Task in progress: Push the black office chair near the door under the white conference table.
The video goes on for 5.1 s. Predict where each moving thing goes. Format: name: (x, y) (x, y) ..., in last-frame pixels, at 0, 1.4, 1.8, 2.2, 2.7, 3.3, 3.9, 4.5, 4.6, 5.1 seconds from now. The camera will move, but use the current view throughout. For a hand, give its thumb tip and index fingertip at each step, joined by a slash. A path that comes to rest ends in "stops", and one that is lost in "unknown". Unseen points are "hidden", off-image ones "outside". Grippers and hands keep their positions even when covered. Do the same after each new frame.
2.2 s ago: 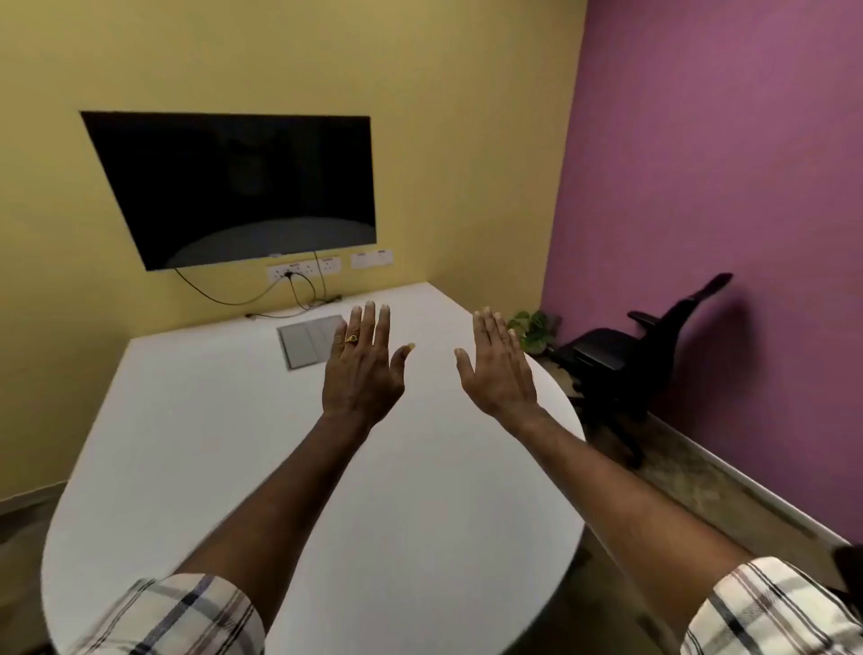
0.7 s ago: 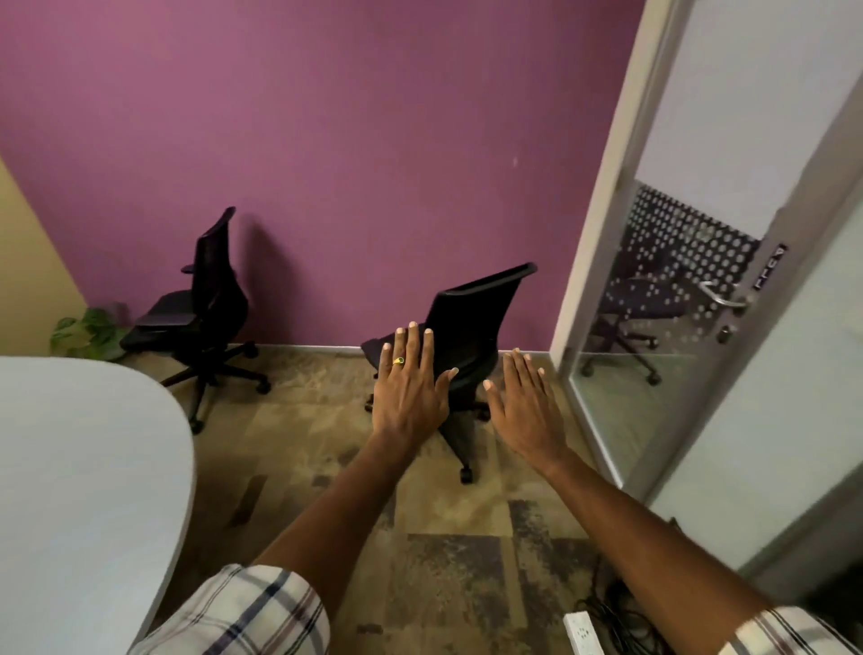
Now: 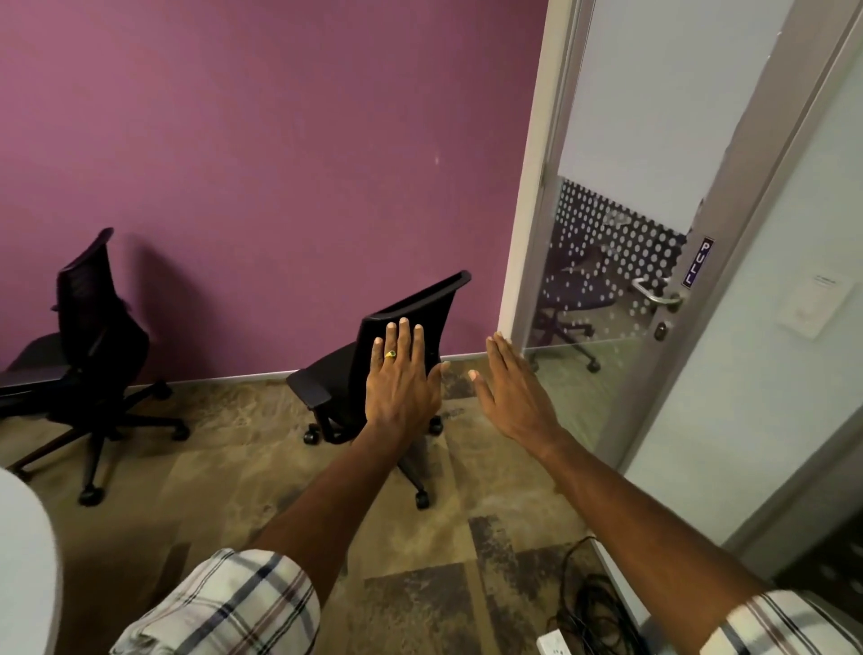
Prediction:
black office chair: (378, 378) (407, 330) (407, 334) (418, 336) (413, 329) (408, 330) (391, 329) (362, 325) (355, 323) (331, 331)
left hand: (441, 359)/(414, 323) (429, 288)/(400, 274) (419, 290)/(392, 280) (434, 287)/(404, 282) (441, 278)/(409, 278) (437, 278)/(407, 281) (422, 272)/(394, 278) (395, 264)/(369, 273) (392, 260)/(366, 270) (367, 260)/(343, 269)
right hand: (476, 373)/(494, 339) (454, 279)/(457, 266) (450, 277)/(442, 274) (456, 274)/(444, 274) (455, 265)/(440, 266) (447, 267)/(432, 268) (424, 260)/(409, 262) (389, 254)/(375, 257) (382, 251)/(369, 255) (351, 252)/(338, 258)

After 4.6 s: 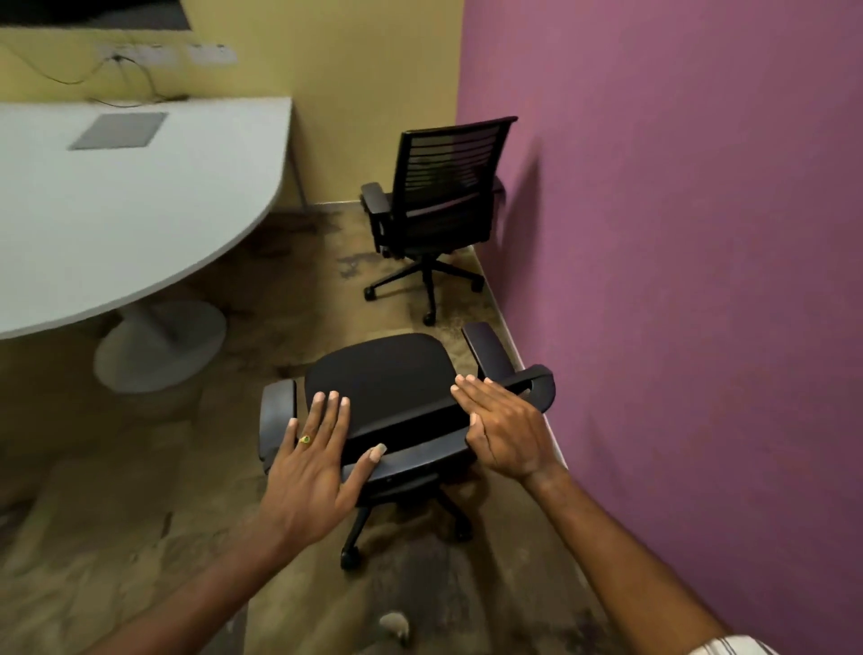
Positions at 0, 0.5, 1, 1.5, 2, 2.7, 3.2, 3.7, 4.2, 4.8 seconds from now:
black office chair: (398, 425) (375, 393) (333, 354) (292, 331) (259, 303) (222, 292) (225, 283) (221, 284) (227, 276) (245, 249)
left hand: (374, 451)/(342, 398) (374, 390)/(333, 353) (322, 320)/(282, 296) (249, 275)/(208, 269) (207, 232)/(165, 239) (132, 214)/(102, 223) (135, 202)/(109, 216) (131, 203)/(106, 215) (143, 190)/(119, 212) (180, 159)/(161, 182)
right hand: (477, 416)/(459, 390) (456, 349)/(434, 332) (393, 286)/(373, 273) (343, 244)/(328, 243) (293, 203)/(280, 204) (222, 181)/(216, 190) (226, 175)/(217, 182) (231, 188)/(213, 184) (227, 165)/(213, 168) (232, 128)/(218, 134)

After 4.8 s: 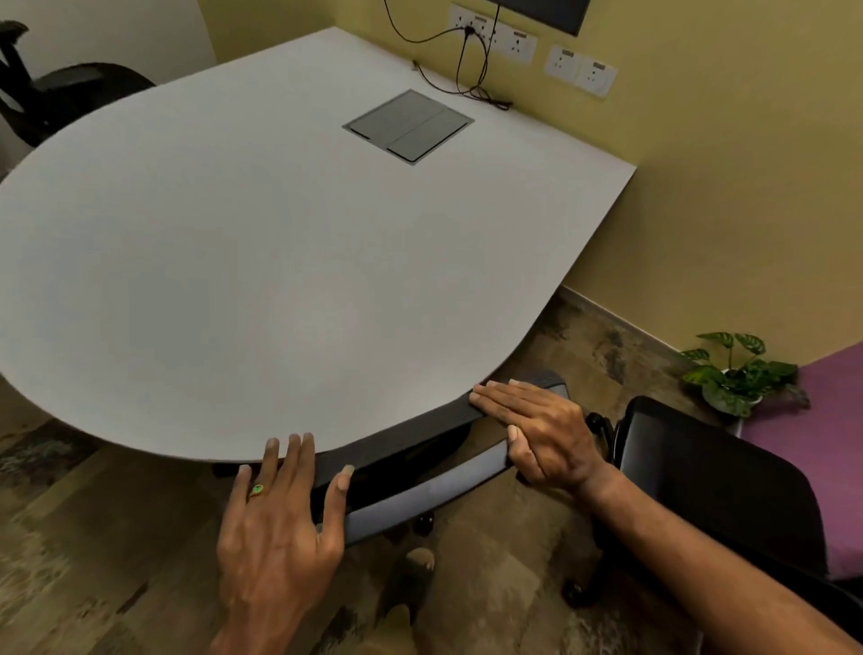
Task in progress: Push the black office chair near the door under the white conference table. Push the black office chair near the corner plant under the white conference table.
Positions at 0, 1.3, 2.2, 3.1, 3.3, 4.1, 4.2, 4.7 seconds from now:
black office chair: (405, 479) (384, 428) stops
black slatted-back office chair: (721, 506) (721, 506) (721, 506) (721, 506) (724, 534) (711, 519) (718, 511) (718, 471)
left hand: (347, 478)/(307, 452) outside/(549, 609) outside outside outside outside outside outside
right hand: (508, 426)/(478, 396) outside/(781, 632) outside outside outside outside outside outside

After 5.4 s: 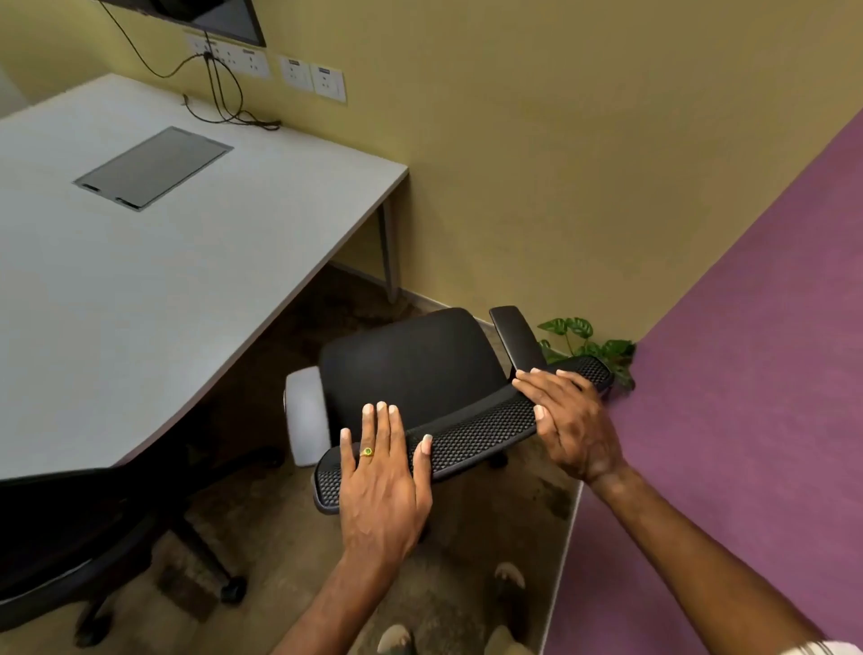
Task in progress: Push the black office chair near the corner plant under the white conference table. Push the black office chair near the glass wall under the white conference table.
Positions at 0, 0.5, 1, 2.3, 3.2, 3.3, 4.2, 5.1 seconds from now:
black slatted-back office chair: (425, 412) (404, 340) (368, 293) (344, 210) (320, 241) (320, 241) hidden hidden
left hand: (422, 443)/(391, 407) (415, 334)/(372, 321) (366, 266)/(325, 265) (301, 201)/(259, 212) (120, 629)/outside outside unknown
right hand: (540, 405)/(516, 381) (497, 286)/(474, 275) (430, 222)/(410, 215) (352, 169)/(339, 177) (144, 478)/(81, 479) (91, 519)/(12, 522) outside unknown

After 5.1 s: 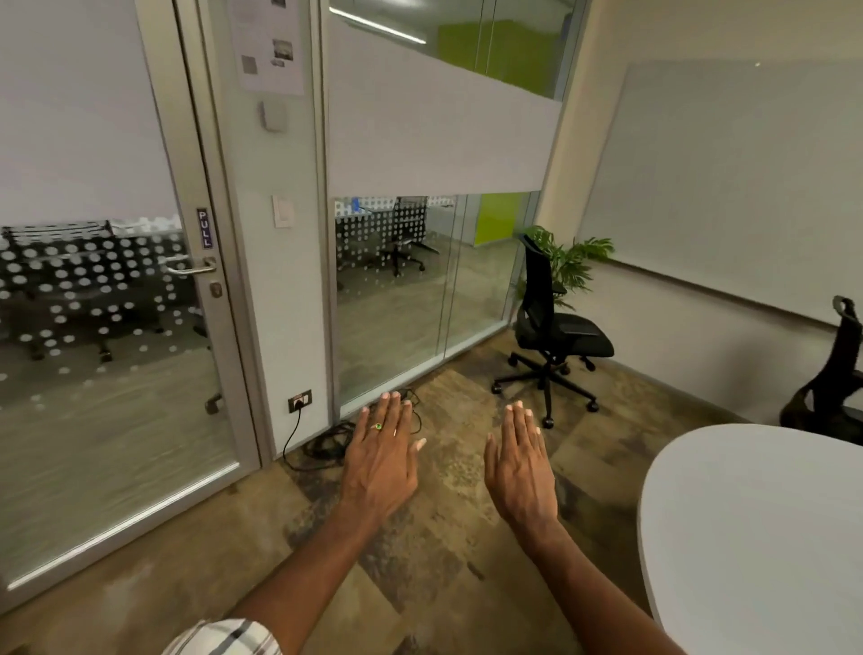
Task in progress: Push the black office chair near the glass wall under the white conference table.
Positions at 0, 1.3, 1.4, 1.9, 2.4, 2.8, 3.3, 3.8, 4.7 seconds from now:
black office chair: (553, 327) (553, 327) (553, 327) (553, 327) (553, 327) (553, 327) (529, 242) (534, 245) (547, 243)
left hand: (415, 437)/(404, 397) (450, 259)/(448, 245) (451, 253)/(449, 240) (474, 234)/(471, 223) (487, 230)/(485, 222) (498, 223)/(499, 215) (524, 223)/(523, 220) (528, 234)/(535, 233) (546, 235)/(557, 237)
right hand: (493, 437)/(512, 408) (477, 270)/(490, 264) (477, 264)/(491, 258) (499, 241)/(511, 235) (510, 236)/(522, 233) (516, 229)/(528, 228) (525, 236)/(537, 236) (530, 243)/(541, 245) (537, 246)/(552, 248)

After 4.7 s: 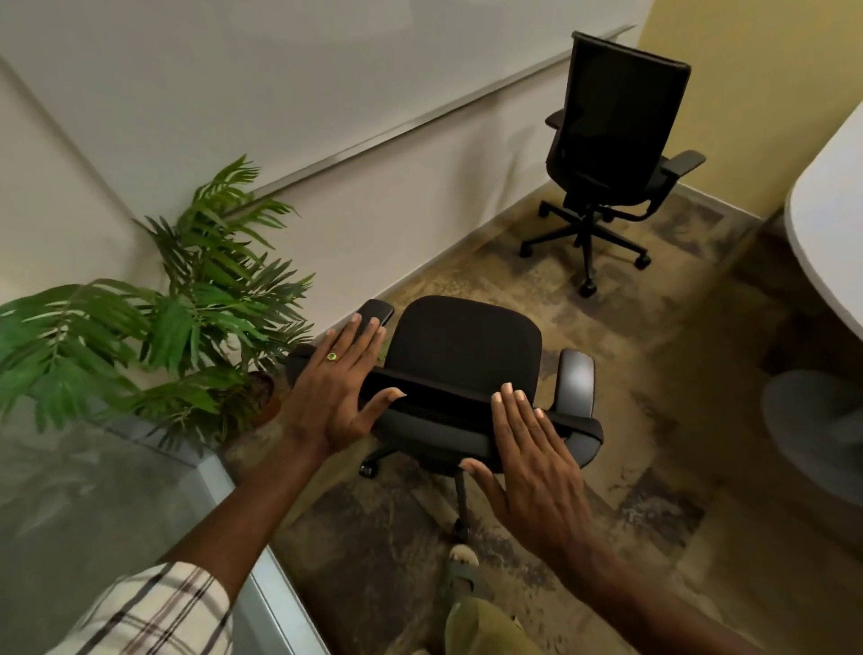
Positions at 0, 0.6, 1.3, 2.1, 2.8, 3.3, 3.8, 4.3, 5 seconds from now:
black office chair: (445, 398) (479, 356) (468, 362) (543, 355) (642, 345) (689, 324) (715, 327) (710, 330) (729, 328)
left hand: (396, 382)/(377, 328) (450, 311)/(440, 264) (388, 270)/(410, 238) (490, 223)/(518, 197) (652, 210)/(664, 188) (713, 176)/(724, 164) (755, 169)/(768, 156) (765, 173)/(789, 157) (804, 165)/(826, 159)
right hand: (468, 456)/(503, 399) (519, 364)/(546, 329) (431, 313)/(475, 307) (523, 272)/(557, 280) (695, 258)/(725, 260) (748, 222)/(774, 230) (793, 218)/(820, 220) (810, 222)/(834, 224) (833, 225)/(858, 229)

